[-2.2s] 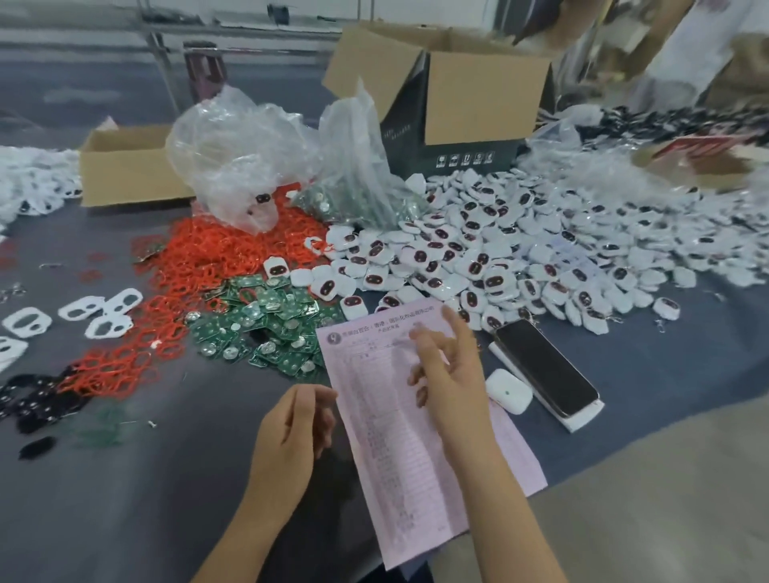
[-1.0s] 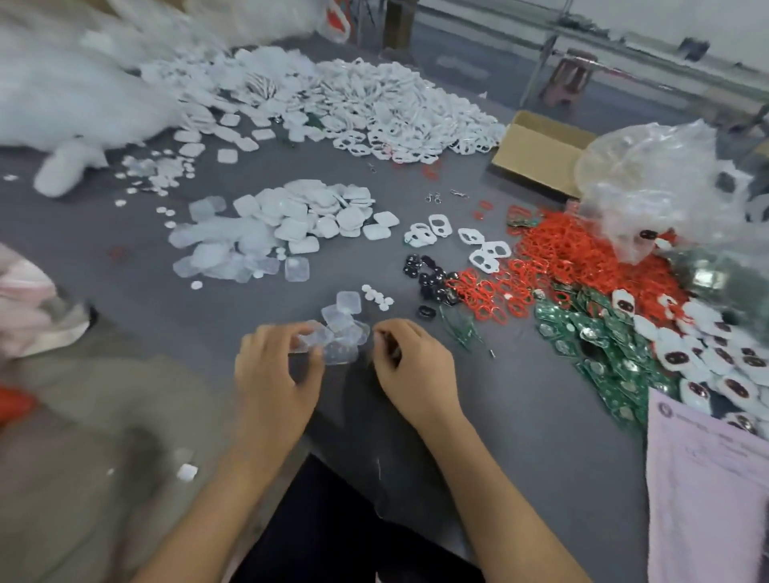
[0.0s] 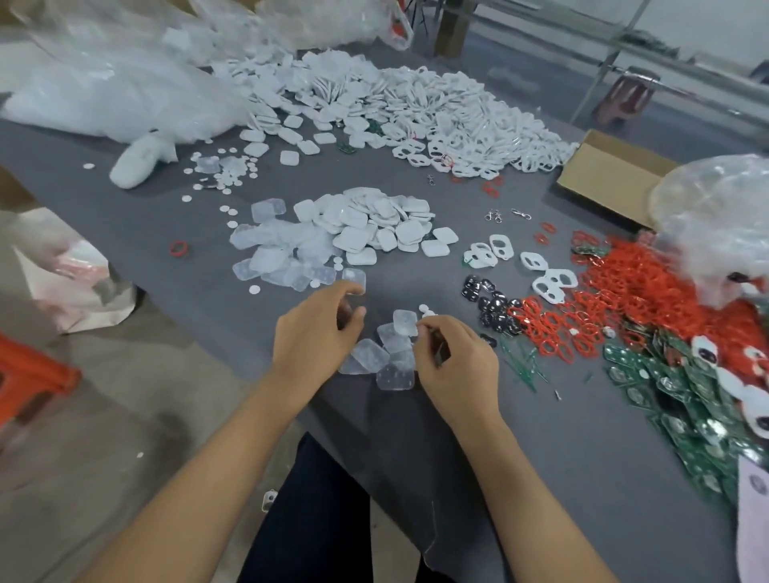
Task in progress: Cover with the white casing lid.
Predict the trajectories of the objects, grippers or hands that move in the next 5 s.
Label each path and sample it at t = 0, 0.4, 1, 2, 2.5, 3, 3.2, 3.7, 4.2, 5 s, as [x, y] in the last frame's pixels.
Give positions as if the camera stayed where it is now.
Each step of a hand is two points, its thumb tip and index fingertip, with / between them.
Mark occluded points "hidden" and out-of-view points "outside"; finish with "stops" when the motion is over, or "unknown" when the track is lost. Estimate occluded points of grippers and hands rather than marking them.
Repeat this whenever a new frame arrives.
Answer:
translucent plastic insert: [354, 279] [354, 279] [363, 276] [469, 239] [485, 239] [521, 221] [516, 229] [496, 232] [495, 238] [462, 229]
plain white casing lid: [435, 248] [435, 248] [435, 248] [444, 240] [449, 236] [488, 211] [495, 218] [487, 235] [494, 237] [457, 230]
left hand: [361, 309]/[361, 296] [358, 280]/[352, 290] [366, 276]/[361, 280] [454, 226]/[457, 227] [450, 243]/[442, 238] [471, 222]/[473, 221] [485, 231]/[482, 234] [487, 249]/[489, 233] [484, 251]/[496, 240] [455, 228]/[459, 235]
right hand: [427, 336]/[421, 332] [425, 285]/[419, 284] [444, 248]/[437, 247] [460, 235]/[467, 223] [486, 241]/[486, 235] [528, 227]/[525, 223] [533, 231]/[524, 226] [508, 234]/[509, 234] [512, 239]/[503, 238] [484, 265]/[486, 247]

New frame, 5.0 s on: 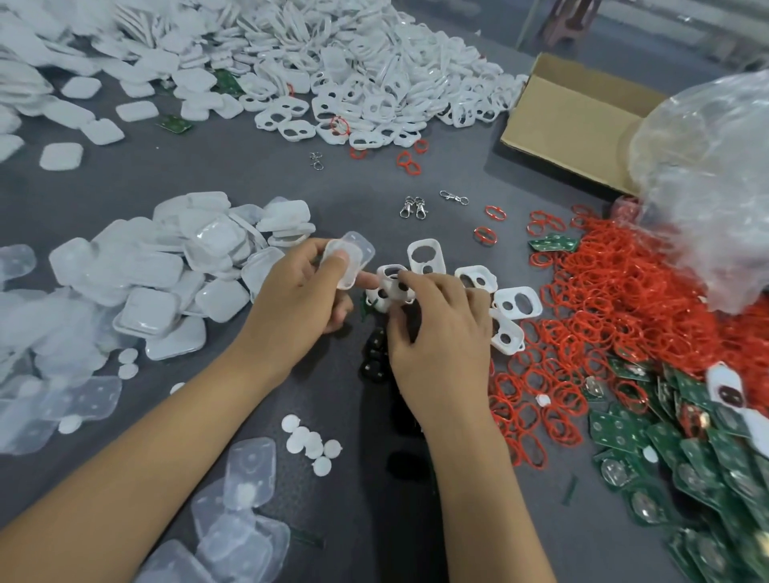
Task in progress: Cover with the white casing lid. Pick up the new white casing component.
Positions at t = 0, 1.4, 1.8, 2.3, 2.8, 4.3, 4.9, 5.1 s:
translucent plastic insert: [353, 252] [368, 284] [337, 291] hidden hidden hidden hidden hidden
plain white casing lid: [340, 263] [359, 293] [329, 297] hidden hidden hidden hidden hidden
white casing with two holes: [394, 284] [385, 252] [349, 268] [245, 426] outside [373, 532] [365, 535] [374, 539]
black oval button piece: [405, 465] [405, 465] [405, 465] [405, 465] [405, 465] [405, 465] [418, 514] [424, 536]
left hand: [339, 255]/[351, 262] [366, 280]/[386, 284] [358, 257]/[369, 272] [226, 425]/[249, 407] outside/[309, 576] [345, 529]/[387, 513] [338, 532]/[382, 515] [317, 525]/[393, 521]
right hand: [397, 308]/[399, 274] [407, 274]/[405, 274] [364, 296]/[361, 290] [344, 472]/[332, 441] [331, 492]/[337, 490] [468, 509]/[457, 506] [444, 509]/[436, 494] [434, 564]/[431, 542]

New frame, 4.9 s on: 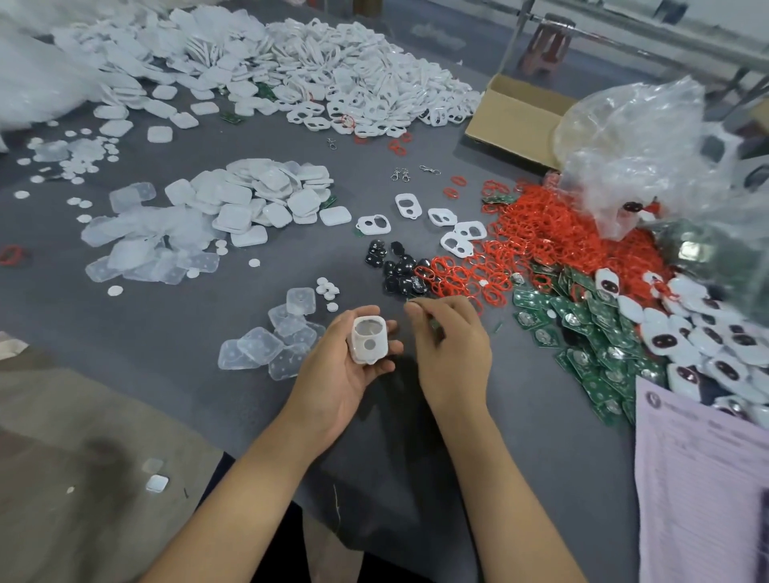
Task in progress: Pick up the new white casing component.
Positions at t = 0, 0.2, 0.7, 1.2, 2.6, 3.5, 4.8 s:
white casing with two holes: [369, 339] [374, 341] [377, 345] [384, 346] [479, 379] [484, 392] [507, 393]
red rubber ring: hidden hidden hidden hidden [491, 369] [501, 377] [522, 383]
left hand: [355, 314]/[380, 311] [344, 310]/[386, 315] [374, 326]/[393, 322] [388, 323]/[404, 324] [495, 355]/[506, 352] [491, 359]/[518, 376] [505, 392]/[522, 383]
right hand: [415, 310]/[411, 307] [407, 322]/[405, 305] [472, 313]/[464, 312] [477, 311]/[475, 306] [519, 431]/[546, 442] [520, 444]/[537, 418] [511, 420]/[534, 400]

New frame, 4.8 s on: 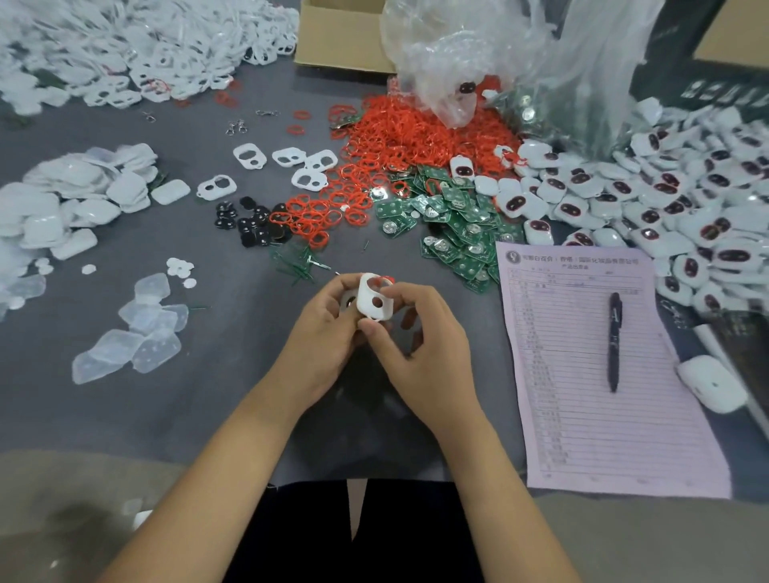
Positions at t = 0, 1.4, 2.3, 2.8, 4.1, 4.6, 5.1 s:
white casing with two holes: [374, 298] [415, 344] [413, 337] stops
black oval button piece: hidden [385, 332] [367, 313] [361, 319] [360, 311] hidden hidden
red rubber ring: [383, 284] [419, 324] [444, 319] [454, 319] [447, 321] stops
left hand: [372, 298]/[382, 284] [412, 325]/[415, 322] [391, 301]/[386, 322] [389, 310]/[374, 325] [391, 299]/[376, 316] [394, 307]/[379, 316] [348, 285]/[350, 290]
right hand: [369, 318]/[385, 293] [427, 327]/[430, 321] [459, 316]/[455, 318] [470, 315]/[463, 320] [460, 314]/[457, 320] stops

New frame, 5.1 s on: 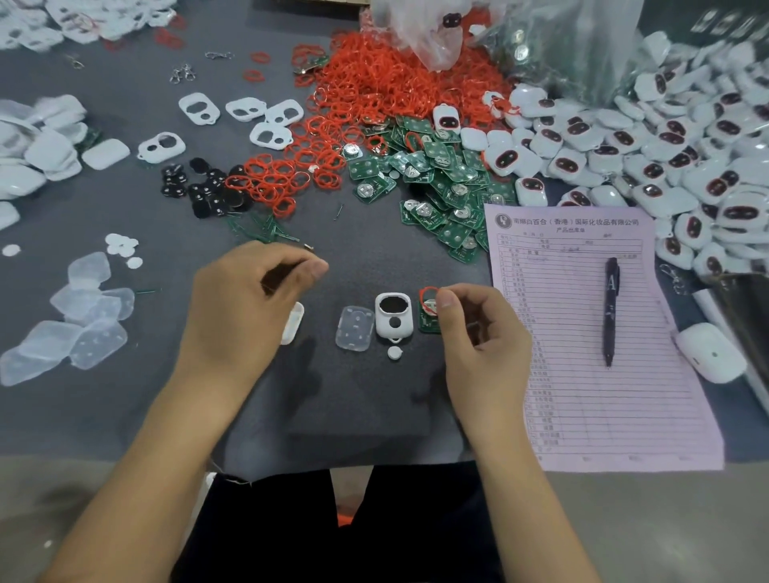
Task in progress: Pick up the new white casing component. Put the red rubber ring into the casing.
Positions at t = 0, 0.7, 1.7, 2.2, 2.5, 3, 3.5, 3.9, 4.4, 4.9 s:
plain white casing lid: [292, 323] [275, 330] [266, 331] stops
white casing with two holes: [394, 316] [394, 316] [394, 316] [394, 316] [394, 315] [406, 308] [368, 321] [346, 345] [354, 358] [324, 345]
red rubber ring: [430, 298] [427, 299] [429, 350] [422, 348] [427, 347] [458, 326] [433, 327] [350, 349] [339, 346] [328, 344]
left hand: [315, 261]/[318, 266] [264, 316]/[264, 311] [366, 379]/[358, 366] [371, 363]/[362, 329] [411, 314]/[400, 302] [441, 310]/[395, 298] [371, 316]/[371, 327] [329, 341]/[350, 331] [330, 346]/[353, 333] [306, 338]/[322, 332]
right hand: [445, 289]/[441, 298] [442, 293]/[433, 299] [441, 351]/[446, 355] [433, 342]/[428, 333] [429, 359]/[431, 345] [465, 338]/[460, 338] [435, 340]/[441, 339] [357, 360]/[359, 341] [354, 373]/[356, 349] [335, 364]/[335, 343]

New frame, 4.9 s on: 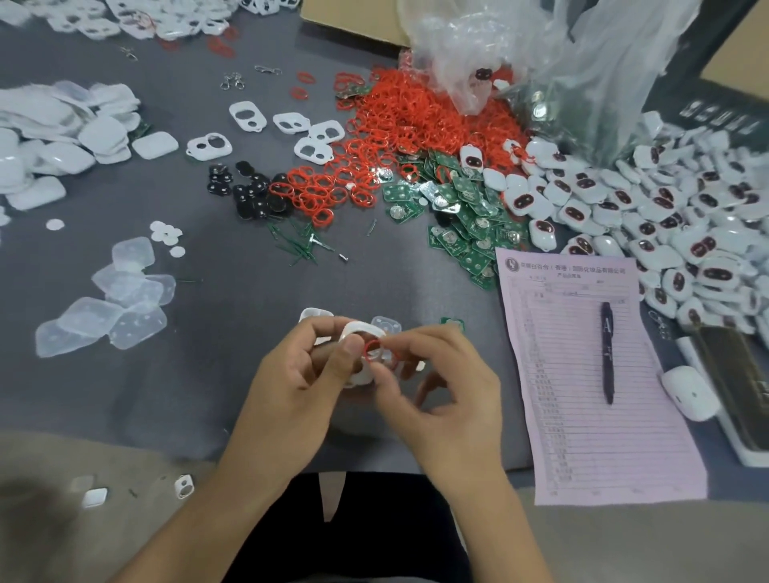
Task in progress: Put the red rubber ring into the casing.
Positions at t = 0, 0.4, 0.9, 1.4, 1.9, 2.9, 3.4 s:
white casing with two holes: [363, 350] [377, 303] [390, 266] [388, 271] [388, 273] [387, 255] [382, 262]
red rubber ring: [373, 349] [385, 292] [400, 259] [400, 263] [400, 264] [392, 247] [385, 251]
left hand: [354, 341]/[370, 337] [362, 276]/[387, 283] [383, 240]/[403, 252] [378, 247]/[401, 261] [377, 248]/[400, 260] [378, 241]/[402, 235] [395, 254]/[408, 253]
right hand: [375, 368]/[380, 348] [391, 303]/[399, 288] [409, 262]/[415, 251] [407, 268]/[412, 254] [402, 269]/[407, 255] [411, 251]/[411, 239] [404, 255]/[390, 271]

